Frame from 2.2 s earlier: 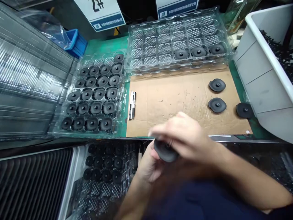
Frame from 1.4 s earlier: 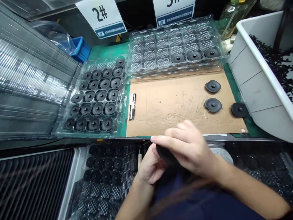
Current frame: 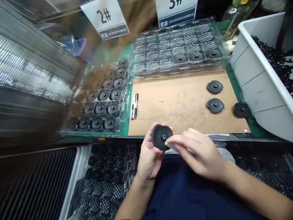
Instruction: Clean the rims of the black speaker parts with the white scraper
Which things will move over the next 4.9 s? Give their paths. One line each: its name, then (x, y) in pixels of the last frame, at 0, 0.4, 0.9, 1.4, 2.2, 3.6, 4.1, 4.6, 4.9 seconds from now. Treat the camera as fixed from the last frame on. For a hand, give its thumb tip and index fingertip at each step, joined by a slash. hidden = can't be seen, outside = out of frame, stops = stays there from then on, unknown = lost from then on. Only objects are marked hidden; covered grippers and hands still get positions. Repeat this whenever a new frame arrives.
white wedge scraper: (171, 145) (180, 117) (186, 116) (186, 116) (186, 116) (186, 116) (186, 116) (186, 116) (191, 116)
black speaker part: (163, 137) (166, 141) (169, 137) (174, 136) (116, 194) stops
black speaker part: hidden hidden hidden hidden hidden outside (221, 123) (182, 143) (160, 121)
left hand: (165, 147)/(158, 125) (153, 145)/(163, 126) (177, 147)/(153, 123) (161, 138)/(169, 145) (111, 200)/(107, 199) (168, 140)/(170, 136) (176, 141)/(176, 133) (175, 140)/(179, 130) (156, 125)/(155, 117)
right hand: (177, 147)/(167, 141) (184, 120)/(181, 113) (190, 137)/(184, 132) (179, 135)/(183, 146) (174, 140)/(175, 138) unknown

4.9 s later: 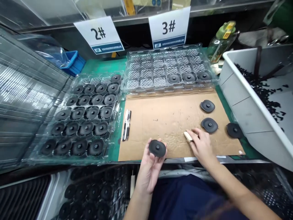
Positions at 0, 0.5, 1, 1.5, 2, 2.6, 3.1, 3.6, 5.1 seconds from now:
white wedge scraper: (188, 136) (161, 142) (170, 135) (161, 146) (155, 138) (156, 135) (171, 152) (155, 149) (176, 155)
black speaker part: (157, 148) (155, 140) (154, 139) (154, 139) (154, 140) (155, 139) (155, 139) (160, 156) (181, 184)
left hand: (153, 154)/(152, 141) (153, 143)/(149, 135) (154, 142)/(149, 135) (155, 142)/(149, 135) (153, 142)/(149, 134) (153, 142)/(149, 134) (152, 142)/(148, 133) (158, 157)/(158, 144) (181, 191)/(178, 164)
right hand: (190, 141)/(187, 132) (162, 139)/(158, 139) (166, 136)/(164, 135) (160, 140)/(157, 141) (159, 131)/(155, 132) (162, 131)/(157, 131) (167, 146)/(164, 147) (165, 154)/(158, 149) (188, 166)/(179, 165)

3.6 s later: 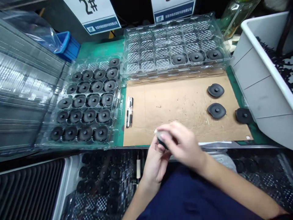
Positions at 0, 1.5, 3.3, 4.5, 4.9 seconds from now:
white wedge scraper: (158, 134) (191, 148) hidden (161, 173) (180, 142)
black speaker part: (164, 141) (186, 165) (180, 168) hidden (165, 156)
left hand: (162, 141)/(162, 129) (187, 172)/(183, 147) (181, 170)/(179, 152) unknown
right hand: (169, 138)/(162, 133) (194, 149)/(184, 148) (190, 156)/(175, 157) (175, 168)/(162, 165) (182, 137)/(177, 136)

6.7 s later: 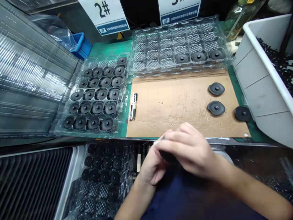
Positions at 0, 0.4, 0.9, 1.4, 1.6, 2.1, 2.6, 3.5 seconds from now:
white wedge scraper: (158, 142) (176, 125) (172, 130) (177, 137) (182, 136) (181, 132) (179, 128) (178, 130)
black speaker part: (168, 153) (163, 143) (161, 137) (159, 137) (159, 138) (158, 142) (172, 148) (175, 119)
left hand: (162, 147)/(168, 135) (156, 145)/(162, 129) (158, 144)/(155, 125) (158, 147)/(151, 125) (158, 147)/(154, 126) (152, 144)/(156, 129) (181, 159)/(159, 137) (165, 121)/(167, 126)
right hand: (178, 142)/(167, 139) (179, 127)/(173, 125) (181, 138)/(174, 131) (181, 136)/(175, 135) (183, 132)/(180, 131) (179, 130)/(174, 130) (188, 135)/(183, 131) (189, 123)/(185, 123)

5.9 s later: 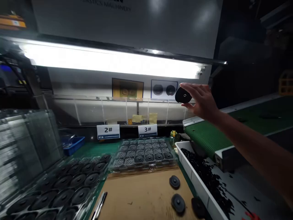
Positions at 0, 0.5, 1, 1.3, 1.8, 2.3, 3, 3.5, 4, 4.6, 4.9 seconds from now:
white wedge scraper: outside outside outside outside outside (147, 218) outside (145, 208) (139, 212) (150, 206) hidden
black speaker part: (184, 95) (186, 107) outside outside outside outside outside outside (144, 214) outside outside
right hand: (185, 103)/(182, 86) (184, 121)/(178, 93) outside outside outside (147, 219)/(145, 216) outside (143, 213)/(141, 213) (147, 213)/(141, 208) (156, 219)/(149, 212) outside/(154, 216)

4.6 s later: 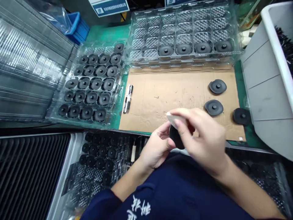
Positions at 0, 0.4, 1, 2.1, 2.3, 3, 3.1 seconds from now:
white wedge scraper: (173, 120) hidden hidden (158, 129) (160, 118) hidden hidden
black speaker part: (178, 136) (177, 138) hidden (163, 125) (165, 130) (167, 136) (167, 138)
right hand: (181, 134)/(171, 126) (188, 137)/(177, 132) (176, 123)/(164, 122) (168, 125)/(159, 120) (170, 127)/(161, 122) (171, 127)/(159, 126) (173, 126)/(159, 127)

